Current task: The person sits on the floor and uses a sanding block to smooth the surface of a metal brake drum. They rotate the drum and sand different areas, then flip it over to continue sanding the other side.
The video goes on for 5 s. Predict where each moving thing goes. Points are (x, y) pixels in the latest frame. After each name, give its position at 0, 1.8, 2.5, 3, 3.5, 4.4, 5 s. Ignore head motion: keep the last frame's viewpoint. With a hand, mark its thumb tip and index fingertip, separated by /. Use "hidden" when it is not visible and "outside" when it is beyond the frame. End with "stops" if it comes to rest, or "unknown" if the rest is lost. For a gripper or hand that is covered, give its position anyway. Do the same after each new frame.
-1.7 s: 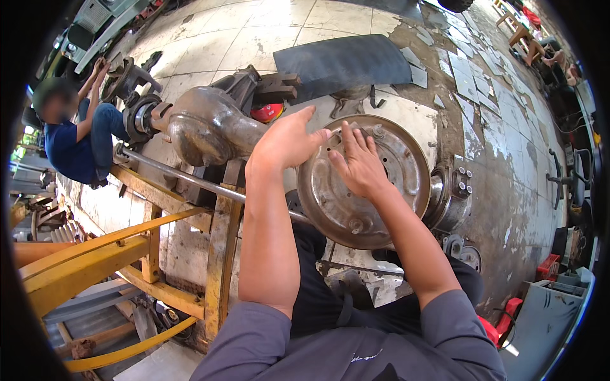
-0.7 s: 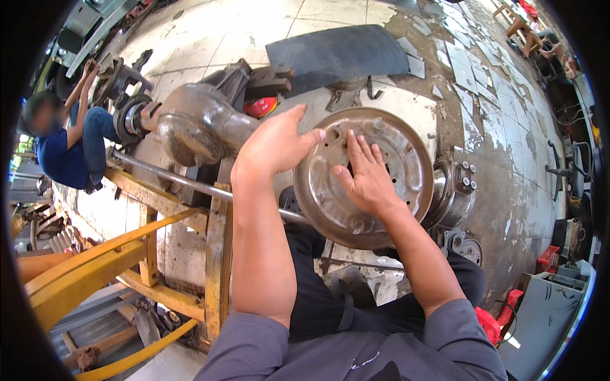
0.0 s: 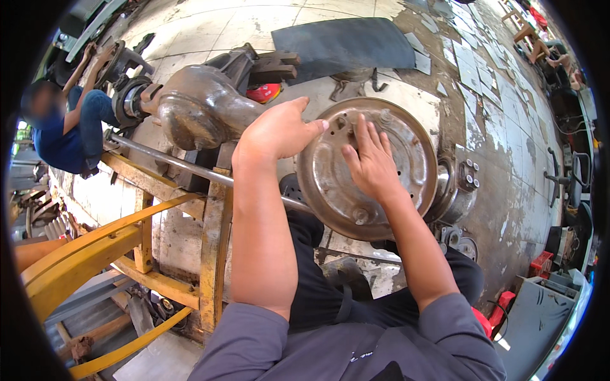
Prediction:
folded reddish sandpaper: (365, 129) (349, 119) (351, 109) (343, 111) (354, 118) (362, 131) (356, 103)
right hand: (343, 146)/(362, 116) (338, 136)/(351, 108) (336, 131)/(351, 102) (338, 130)/(349, 100) (340, 145)/(357, 112) (339, 152)/(353, 119) (331, 126)/(345, 97)

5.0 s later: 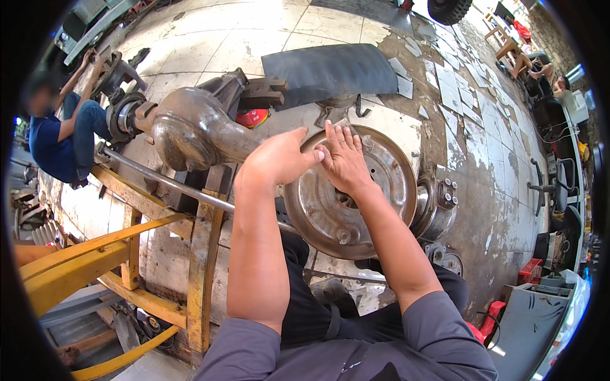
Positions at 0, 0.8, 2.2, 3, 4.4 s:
folded reddish sandpaper: (339, 130) (341, 124) (350, 132) (348, 141) (362, 142)
right hand: (316, 151)/(329, 124) (316, 144)/(330, 120) (324, 143)/(337, 126) (327, 169)/(340, 141) (363, 164)/(359, 140)

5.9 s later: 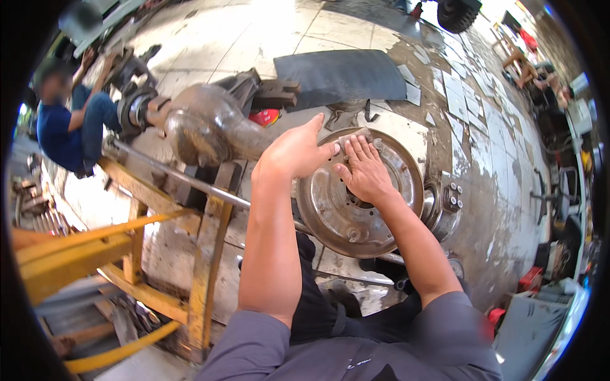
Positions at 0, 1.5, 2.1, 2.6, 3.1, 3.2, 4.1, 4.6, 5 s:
folded reddish sandpaper: (356, 139) (360, 149) (356, 140) (353, 137) (356, 139) (353, 135) (358, 142) (354, 143) (353, 155)
left hand: (334, 148)/(316, 118) (335, 157)/(316, 131) unknown
right hand: (337, 166)/(349, 140) (341, 178)/(353, 152) (339, 164)/(350, 140) (342, 160)/(348, 144) (341, 162)/(349, 145) (337, 157)/(345, 140) (358, 167)/(361, 161) (360, 160)/(368, 162) (343, 170)/(354, 143)

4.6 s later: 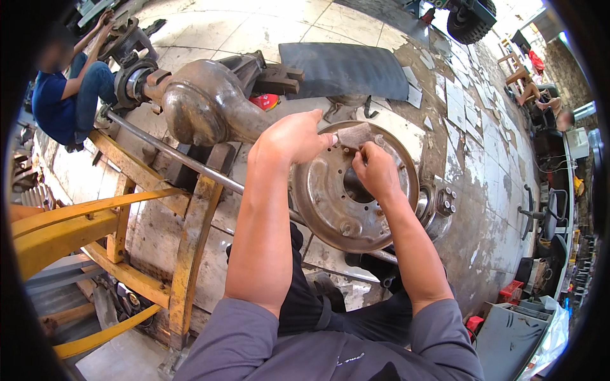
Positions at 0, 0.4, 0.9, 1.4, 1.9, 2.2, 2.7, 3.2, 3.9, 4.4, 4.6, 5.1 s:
folded reddish sandpaper: (355, 136) (353, 148) (360, 137) (359, 133) (353, 133) (353, 134) (354, 142) (355, 132) (355, 146) (359, 137) (359, 144) (357, 166)
right hand: (359, 154)/(367, 157) (342, 162)/(355, 137) (338, 159)/(351, 137) (336, 152)/(352, 127) (335, 151)/(345, 127) (337, 152)/(347, 128) (347, 159)/(353, 134) (335, 152)/(346, 126) (338, 163)/(350, 137) (337, 155)/(346, 131) (340, 175)/(352, 145) (364, 184)/(364, 180)

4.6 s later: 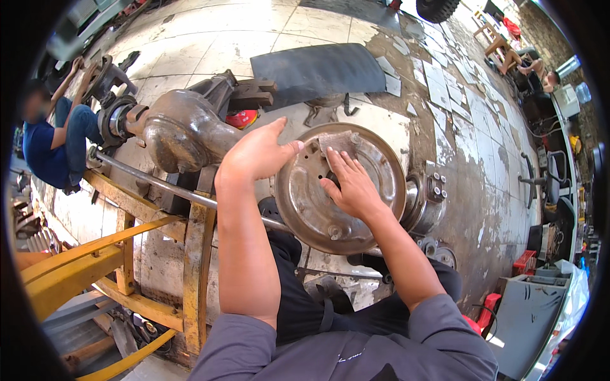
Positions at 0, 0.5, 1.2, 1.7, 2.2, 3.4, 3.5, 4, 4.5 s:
folded reddish sandpaper: (337, 146) (339, 169) (374, 167) (373, 153) (366, 145) (365, 172) (376, 158) (363, 164) (368, 176)
left hand: (299, 146)/(277, 120) (303, 149)/(284, 126) (380, 166)/(374, 156) (337, 142)/(311, 107) (331, 137)/(311, 111) (323, 139)/(306, 115) stops
right hand: (323, 181)/(331, 148) (348, 185)/(349, 181) (387, 191)/(386, 174) (376, 153)/(379, 159) (368, 138)/(369, 144) (366, 160)/(365, 162) (378, 149)/(377, 150) (364, 155)/(364, 162) (368, 164)/(367, 163)

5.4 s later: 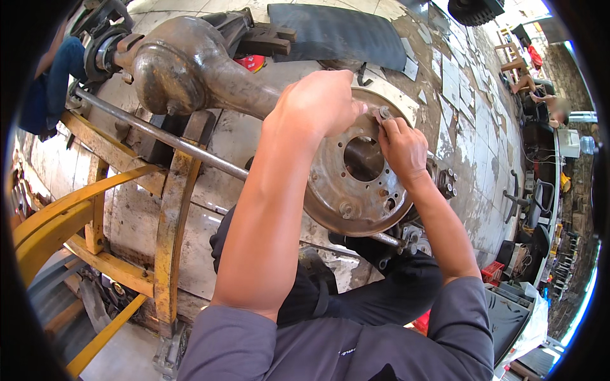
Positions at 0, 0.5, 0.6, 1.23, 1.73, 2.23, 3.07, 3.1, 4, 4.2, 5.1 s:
folded reddish sandpaper: (378, 117) (371, 112) (373, 112) (387, 123) (391, 127) (383, 125) (369, 131) (373, 127) (375, 124) (387, 118) (388, 130)
left hand: (359, 108)/(338, 83) (352, 107)/(329, 80) (351, 110)/(331, 82) (357, 107)/(337, 80) (352, 100)/(330, 69) (349, 102)/(325, 71) (345, 107)/(325, 75) (345, 109)/(326, 76) (340, 104)/(322, 71) (338, 104)/(319, 73) (343, 104)/(327, 71)
right hand: (383, 131)/(387, 129) (379, 126)/(382, 125) (378, 123)/(382, 123) (391, 131)/(393, 130) (402, 138)/(403, 133) (397, 130)/(394, 125) (388, 133)/(385, 128) (388, 131)/(384, 125) (390, 128)/(389, 121) (398, 122)/(397, 120) (391, 124)/(387, 118)

